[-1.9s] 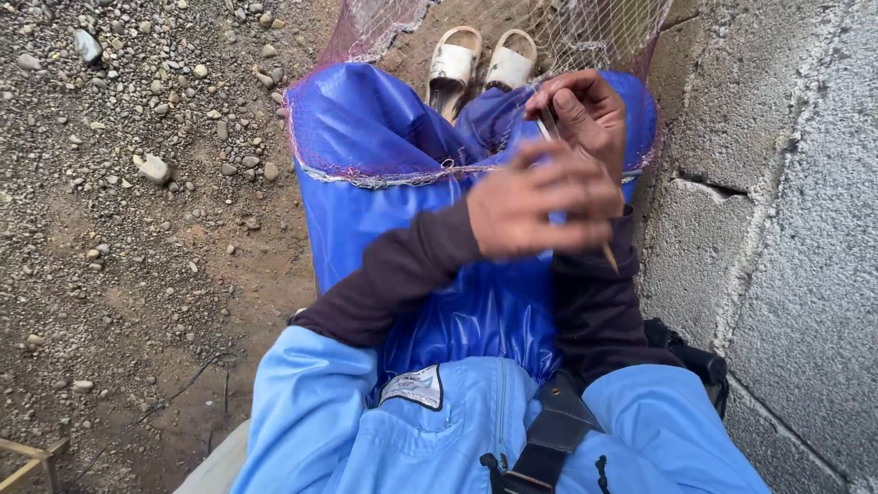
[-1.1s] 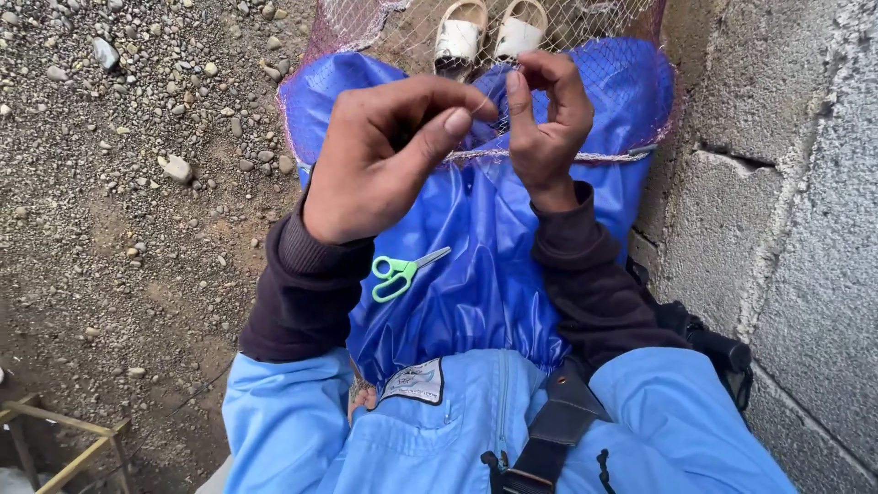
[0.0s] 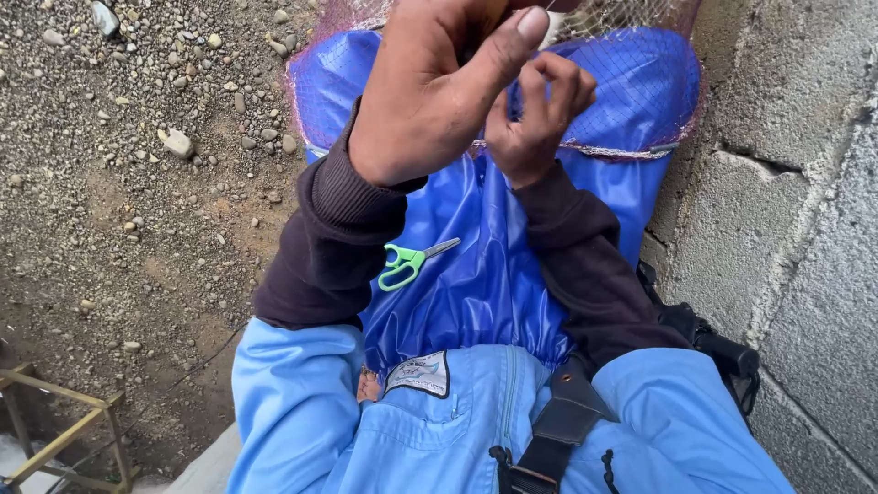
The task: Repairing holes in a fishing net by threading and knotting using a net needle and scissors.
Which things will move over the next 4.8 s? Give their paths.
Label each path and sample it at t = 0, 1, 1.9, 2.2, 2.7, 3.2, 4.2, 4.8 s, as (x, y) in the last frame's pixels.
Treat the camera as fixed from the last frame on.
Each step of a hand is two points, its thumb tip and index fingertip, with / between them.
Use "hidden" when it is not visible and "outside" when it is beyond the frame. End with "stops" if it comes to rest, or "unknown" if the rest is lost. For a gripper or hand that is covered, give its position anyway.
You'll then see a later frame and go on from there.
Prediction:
thin wooden net needle with white twine: hidden (500, 72) (471, 79) (452, 23) (448, 1) (456, 4) (587, 142) (517, 122)
pink and white fishing net: (549, 44) (603, 35) (527, 47) (545, 51) (533, 57) (533, 56) (519, 53) (523, 54)
left hand: (535, 26)/(538, 44) (571, 64)/(608, 22) (518, 84)/(533, 73) (519, 26)/outside (511, 30)/(517, 15) (513, 20)/(513, 11) (607, 208)/(623, 216) (519, 119)/(521, 112)
right hand: (505, 87)/(511, 65) (547, 73)/(556, 61) (561, 56)/(560, 55) (565, 53)/(566, 49) (563, 55)/(565, 45) (562, 54)/(568, 41) (570, 53)/(574, 43) (573, 47)/(581, 41)

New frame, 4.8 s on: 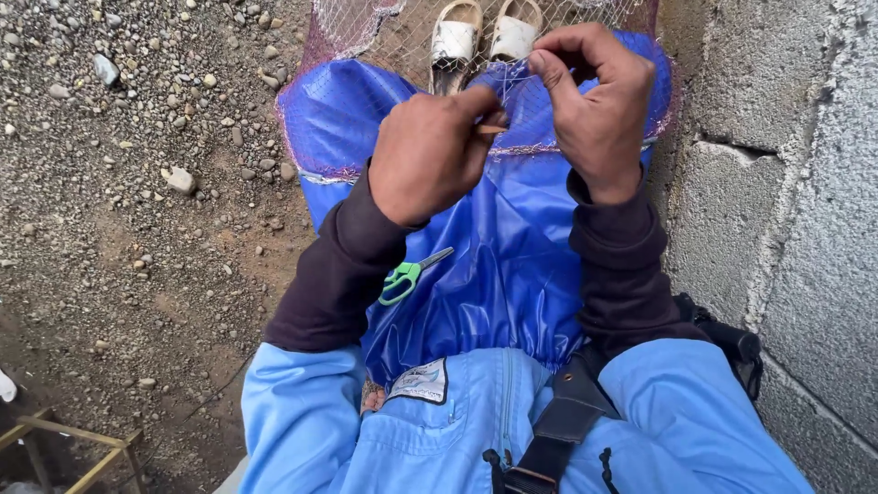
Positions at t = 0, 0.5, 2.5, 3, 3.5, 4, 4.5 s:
thin wooden net needle with white twine: (483, 129) (459, 91) hidden hidden hidden hidden (442, 42)
pink and white fishing net: (483, 66) (495, 89) (567, 63) (569, 63) (571, 63) (589, 62) (595, 61)
left hand: (484, 126)/(486, 120) (477, 91)/(494, 70) unknown
right hand: (529, 56)/(535, 50) (510, 47)/(506, 47) (503, 82)/(508, 58) (507, 95)/(512, 100) (496, 87)/(514, 108) (521, 63)/(534, 42) (524, 45)/(524, 49)

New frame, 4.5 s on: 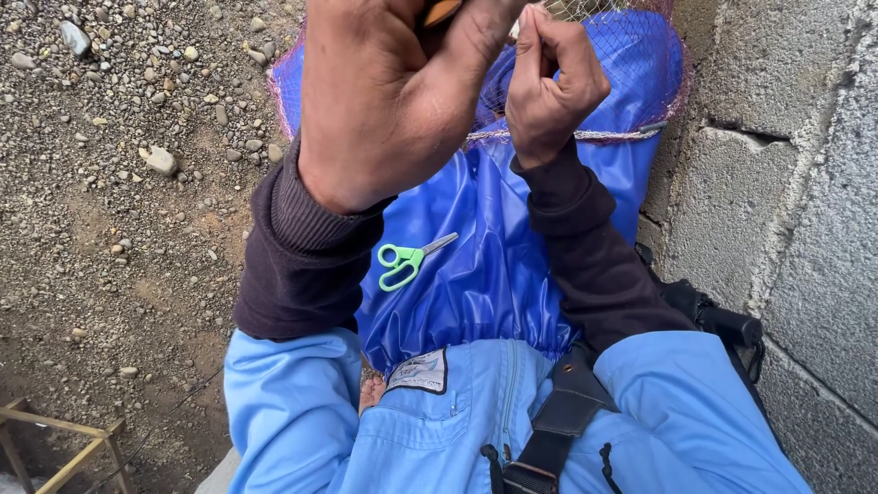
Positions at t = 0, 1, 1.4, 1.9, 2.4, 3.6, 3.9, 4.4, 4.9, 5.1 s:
thin wooden net needle with white twine: (442, 11) (500, 251) (412, 113) (446, 15) (470, 45) (426, 125) (469, 136) (445, 167) (416, 206) (410, 198)
pink and white fishing net: (604, 34) (478, 53) (489, 50) (504, 45) (510, 22) (482, 44) (482, 46) (490, 49) stops
left hand: outside/(479, 41) (545, 254)/(562, 218) (495, 107)/(466, 34) (464, 7)/(470, 2) (517, 51)/(519, 33) (494, 107)/(474, 86) (502, 133)/(508, 128) (490, 180)/(498, 158) (480, 161)/(491, 141) (476, 147)/(490, 127)
right hand: (526, 16)/(527, 21) (519, 67)/(507, 69) (537, 34)/(538, 19) (544, 16)/outside (543, 21)/(544, 5) (530, 36)/(534, 14) (542, 56)/(544, 1) (530, 40)/(543, 35) (519, 39)/(536, 23) (524, 34)/(527, 30)

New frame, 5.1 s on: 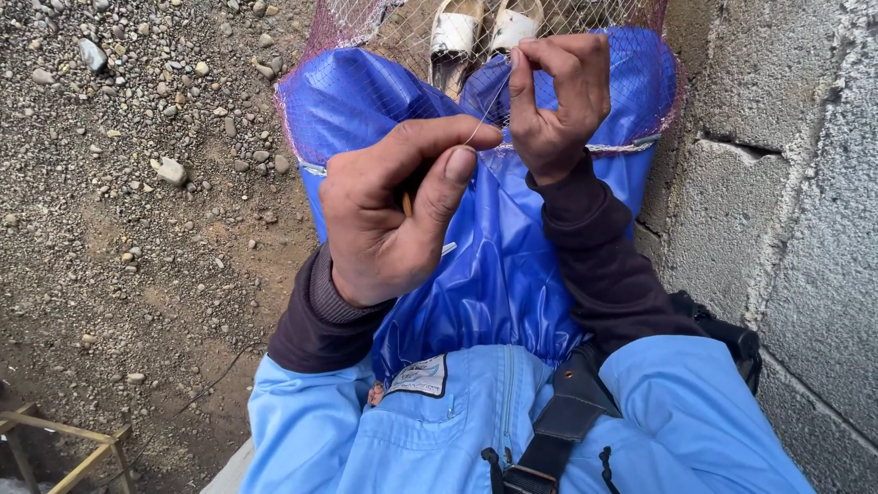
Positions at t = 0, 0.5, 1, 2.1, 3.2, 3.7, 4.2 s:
thin wooden net needle with white twine: (406, 203) (379, 233) (461, 267) (396, 6) (442, 151) (463, 149) (456, 143)
left hand: (467, 156)/(481, 137) (456, 175)/(470, 165) (491, 292)/(522, 257) (448, 39)/(446, 30) (469, 137)/(474, 96) (492, 135)/(498, 105) (483, 132)/(489, 102)
right hand: (517, 51)/(520, 47) (517, 44)/(522, 47) (500, 96)/(491, 102) (488, 80)/(485, 69) (517, 58)/(520, 34) (514, 39)/(516, 8) (514, 29)/(509, 0)

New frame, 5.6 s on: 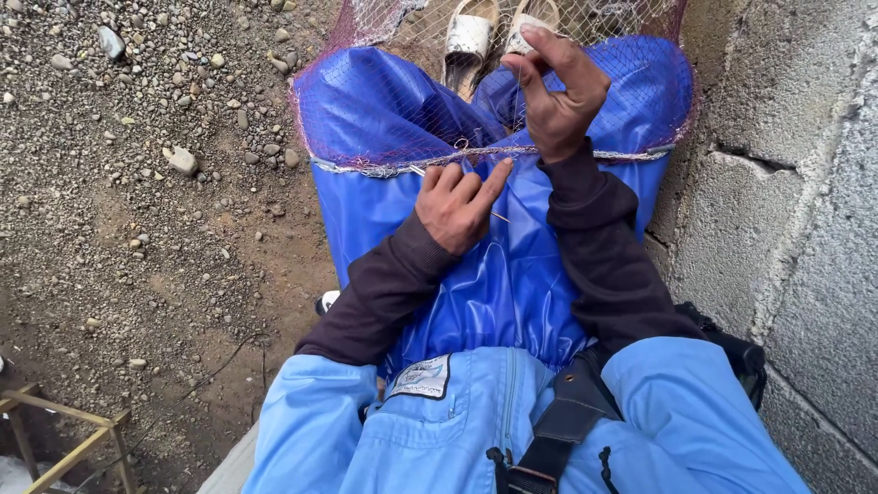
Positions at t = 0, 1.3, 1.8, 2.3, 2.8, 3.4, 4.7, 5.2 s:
thin wooden net needle with white twine: (458, 193) (437, 132) (436, 144) (436, 159) (437, 162) (475, 94) (563, 197) (429, 74)
pink and white fishing net: (494, 66) (494, 65) (497, 66) (496, 68) (497, 68) (502, 60) (477, 72) (508, 65)
left hand: (487, 179)/(508, 154) (465, 133)/(466, 84) (463, 137)/(468, 98) (467, 146)/(471, 112) (464, 147)/(471, 115) (482, 96)/(480, 58) (597, 197)/(619, 192) (481, 63)/(480, 44)
right hand: (503, 60)/(525, 35) (527, 33)/(541, 14) (541, 40)/(553, 23) (534, 38)/(542, 33) (535, 25)/(539, 31) (530, 61)/(539, 69) (514, 71)/(529, 71) (531, 71)/(543, 68)

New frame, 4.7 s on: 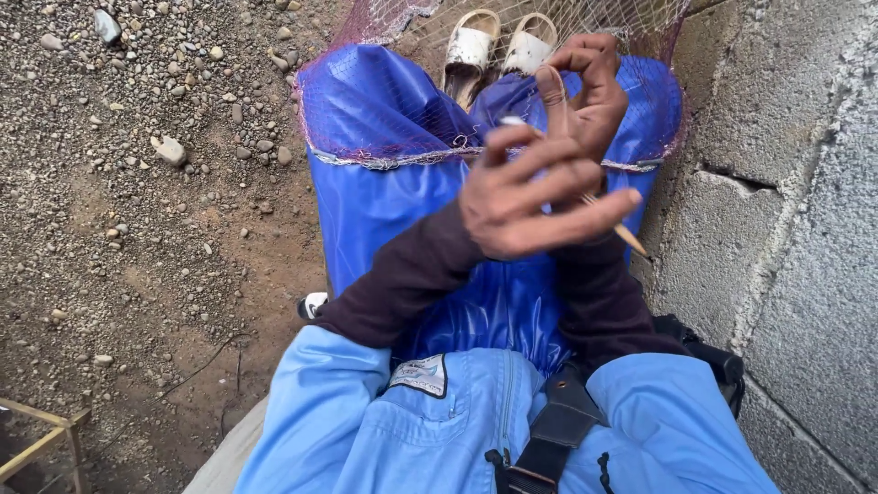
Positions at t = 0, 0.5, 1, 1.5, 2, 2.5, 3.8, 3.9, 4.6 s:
thin wooden net needle with white twine: (579, 189) (459, 62) (479, 97) (445, 129) (515, 278) (460, 171) (467, 43) (466, 42) (492, 36)
pink and white fishing net: (497, 69) (529, 63) (517, 62) (495, 63) (500, 68) (505, 62) (514, 66) (516, 68) (521, 67)
left hand: (610, 191)/(635, 186) (510, 55)/(513, 36) (513, 96)/(520, 71) (490, 114)/(474, 77) (551, 264)/(560, 233) (514, 177)/(503, 119) (496, 45)/(505, 9) (499, 44)/(504, 13) (535, 42)/(541, 23)
right hand: (532, 70)/(547, 71) (552, 69)/(563, 68) (560, 80)/(568, 76) (554, 66)/(564, 66) (551, 35)/(560, 42) (554, 36)/(563, 36) (574, 26)/(569, 30) (574, 27)/(569, 28) (556, 43)/(560, 36)

